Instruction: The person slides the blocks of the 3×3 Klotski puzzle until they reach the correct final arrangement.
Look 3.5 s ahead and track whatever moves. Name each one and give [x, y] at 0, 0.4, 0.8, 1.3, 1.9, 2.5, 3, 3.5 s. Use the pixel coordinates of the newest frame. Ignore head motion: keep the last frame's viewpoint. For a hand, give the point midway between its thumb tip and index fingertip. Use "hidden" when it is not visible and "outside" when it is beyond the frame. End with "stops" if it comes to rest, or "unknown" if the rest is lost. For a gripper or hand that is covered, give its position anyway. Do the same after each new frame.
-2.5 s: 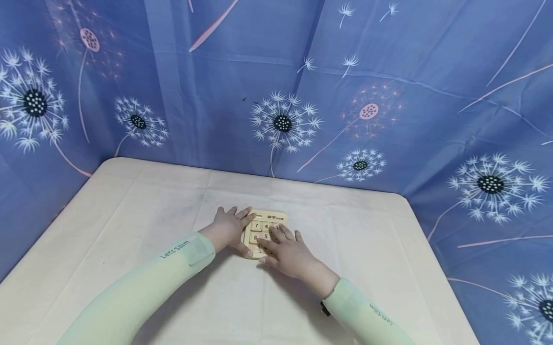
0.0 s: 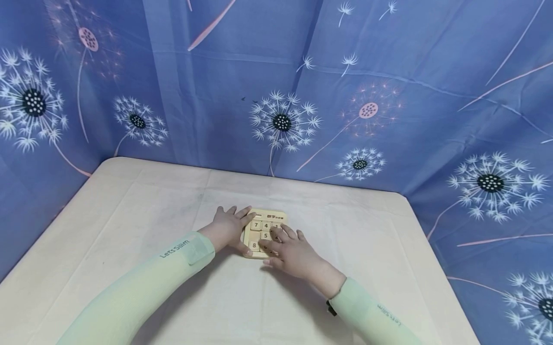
right hand: [264, 251] [264, 238] [264, 230] [261, 231] [262, 235] [262, 238] [262, 240] [262, 242]

